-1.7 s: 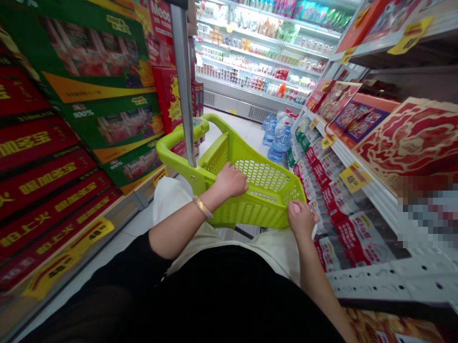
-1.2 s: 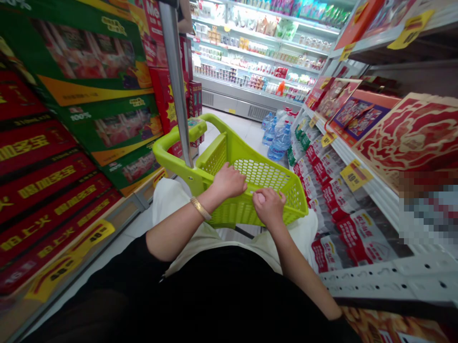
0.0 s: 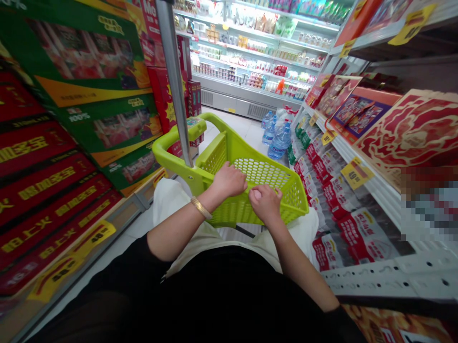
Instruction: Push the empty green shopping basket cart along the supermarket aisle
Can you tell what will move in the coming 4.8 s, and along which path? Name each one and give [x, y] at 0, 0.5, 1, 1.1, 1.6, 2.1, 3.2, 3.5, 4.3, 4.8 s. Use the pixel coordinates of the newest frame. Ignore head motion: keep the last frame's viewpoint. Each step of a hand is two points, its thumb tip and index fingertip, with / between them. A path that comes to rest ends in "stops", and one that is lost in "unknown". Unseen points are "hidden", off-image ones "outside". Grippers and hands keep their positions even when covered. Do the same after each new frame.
green shopping basket cart: [233, 174] [232, 174] [231, 171] [230, 171] [229, 172] [225, 167] [216, 166] [219, 166] [221, 173] [222, 175]
small pink cloth: [256, 195] [271, 198] [288, 204] [288, 205] [274, 213] [262, 214] [269, 219] [282, 208] [274, 218] [272, 221]
left hand: [245, 182]/[240, 181] [245, 181]/[239, 179] [238, 174]/[233, 172] [237, 172]/[233, 171] [228, 163]/[228, 158] [266, 192]/[271, 187] [259, 203]/[257, 200] [259, 208]/[255, 206] [255, 214]/[252, 209] [253, 217]/[252, 211]
right hand: [252, 191]/[251, 193] [266, 194]/[265, 195] [285, 200]/[282, 201] [285, 201]/[282, 202] [270, 208]/[268, 207] [257, 209]/[256, 208] [265, 214]/[263, 213] [278, 204]/[275, 204] [266, 212]/[265, 215] [263, 215]/[262, 218]

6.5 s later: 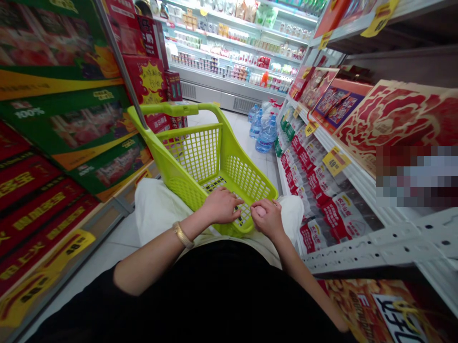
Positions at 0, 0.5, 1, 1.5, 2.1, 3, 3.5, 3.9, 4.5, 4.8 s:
green shopping basket cart: [208, 171] [208, 170] [208, 170] [208, 170] [207, 170] [213, 168] [221, 167] [228, 167] [232, 170] [235, 170]
small pink cloth: [260, 212] [255, 215] [256, 213] [263, 205] [269, 197] [267, 201] [252, 208] [249, 213] [248, 216] [259, 207]
left hand: [241, 211]/[240, 205] [242, 211]/[241, 205] [241, 212]/[241, 206] [241, 212]/[241, 207] [241, 212]/[241, 207] [239, 200]/[240, 196] [232, 190]/[232, 187] [238, 203]/[238, 201] [237, 208]/[237, 204] [240, 211]/[240, 208]
right hand: [251, 208]/[251, 210] [246, 212]/[245, 213] [248, 210]/[247, 211] [255, 203]/[255, 204] [262, 195]/[262, 197] [262, 197]/[261, 199] [247, 204]/[247, 206] [244, 208]/[243, 208] [243, 210]/[242, 210] [254, 202]/[251, 203]

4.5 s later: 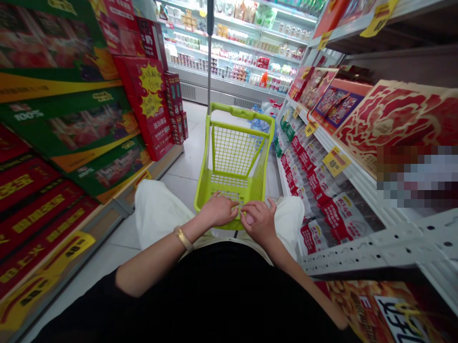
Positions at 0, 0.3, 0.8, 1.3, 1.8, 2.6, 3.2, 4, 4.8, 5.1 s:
small pink cloth: [248, 217] [259, 208] [262, 212] [261, 208] [258, 204] [257, 214] [259, 197] [260, 196] [258, 219] [260, 218]
left hand: [238, 209]/[238, 205] [241, 212]/[240, 209] [241, 214]/[241, 211] [241, 218]/[240, 216] [238, 216]/[237, 219] stops
right hand: [244, 211]/[243, 211] [254, 203]/[252, 204] [258, 204]/[256, 205] [256, 205]/[253, 202] [253, 200]/[251, 197] [252, 209]/[249, 205] [255, 193]/[252, 190] [254, 193]/[251, 190] [253, 214]/[249, 211] [253, 214]/[250, 211]

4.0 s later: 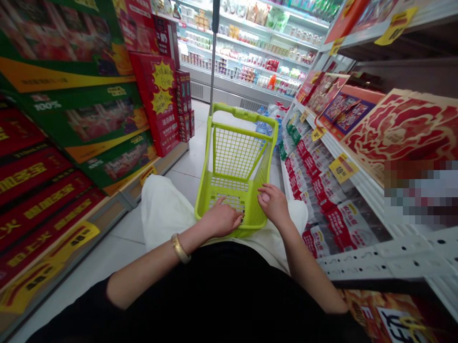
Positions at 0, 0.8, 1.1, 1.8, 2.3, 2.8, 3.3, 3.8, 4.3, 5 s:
small pink cloth: [265, 197] [262, 220] [264, 220] [267, 180] [265, 207] [265, 207] [266, 184] [265, 201] [266, 217] [266, 183]
right hand: [259, 195]/[257, 192] [257, 215]/[254, 212] [258, 215]/[255, 212] [263, 179]/[261, 177] [259, 203]/[257, 200] [259, 203]/[257, 201] [262, 184]/[259, 181] [260, 197]/[258, 195] [260, 212]/[256, 209] [262, 183]/[258, 180]

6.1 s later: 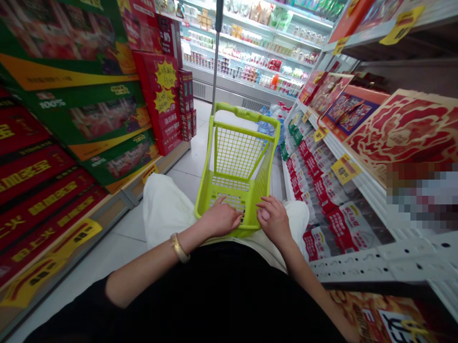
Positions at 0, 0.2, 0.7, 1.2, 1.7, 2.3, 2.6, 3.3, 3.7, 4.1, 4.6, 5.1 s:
small pink cloth: [264, 214] [266, 201] [267, 185] [264, 216] [266, 206] [266, 177] [265, 177] [263, 179] [261, 197] stops
left hand: [241, 217]/[240, 220] [241, 217]/[240, 220] [241, 218]/[240, 221] [240, 218]/[240, 220] [241, 217]/[241, 219] [240, 217]/[239, 220] [235, 212]/[236, 212] [244, 202]/[243, 189] [253, 207]/[254, 189] [252, 208]/[255, 189] [251, 210]/[255, 189] [249, 214]/[255, 193]
right hand: [259, 210]/[256, 207] [261, 199]/[258, 196] [263, 184]/[259, 181] [259, 211]/[256, 208] [260, 202]/[257, 200] [264, 178]/[259, 176] [263, 177]/[259, 177] [260, 176]/[258, 174] [260, 192]/[262, 188] stops

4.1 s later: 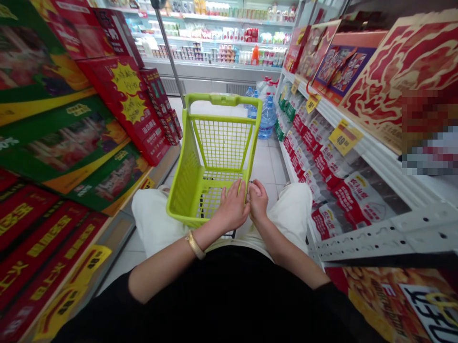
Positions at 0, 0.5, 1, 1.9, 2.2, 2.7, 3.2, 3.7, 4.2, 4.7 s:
green shopping basket cart: [214, 167] [214, 166] [214, 167] [218, 168] [223, 170] [233, 174] [237, 175] [234, 170] stops
small pink cloth: [255, 190] [255, 186] [255, 187] [263, 173] [266, 180] [274, 183] [271, 184] [241, 196] [259, 178] [260, 178]
left hand: [246, 204]/[245, 183] [245, 207]/[246, 184] [243, 212]/[246, 188] [240, 219]/[248, 192] [239, 225]/[251, 197] [222, 218]/[231, 194] [224, 215]/[229, 194] [238, 212]/[237, 196] [236, 213]/[237, 196] [234, 213]/[235, 197]
right hand: [251, 186]/[254, 180] [250, 182]/[255, 175] [252, 183]/[257, 177] [260, 172]/[267, 164] [263, 175]/[270, 170] [273, 176]/[285, 171] [259, 182]/[264, 172] [235, 192]/[231, 190] [254, 175]/[250, 173] [256, 174]/[252, 174]

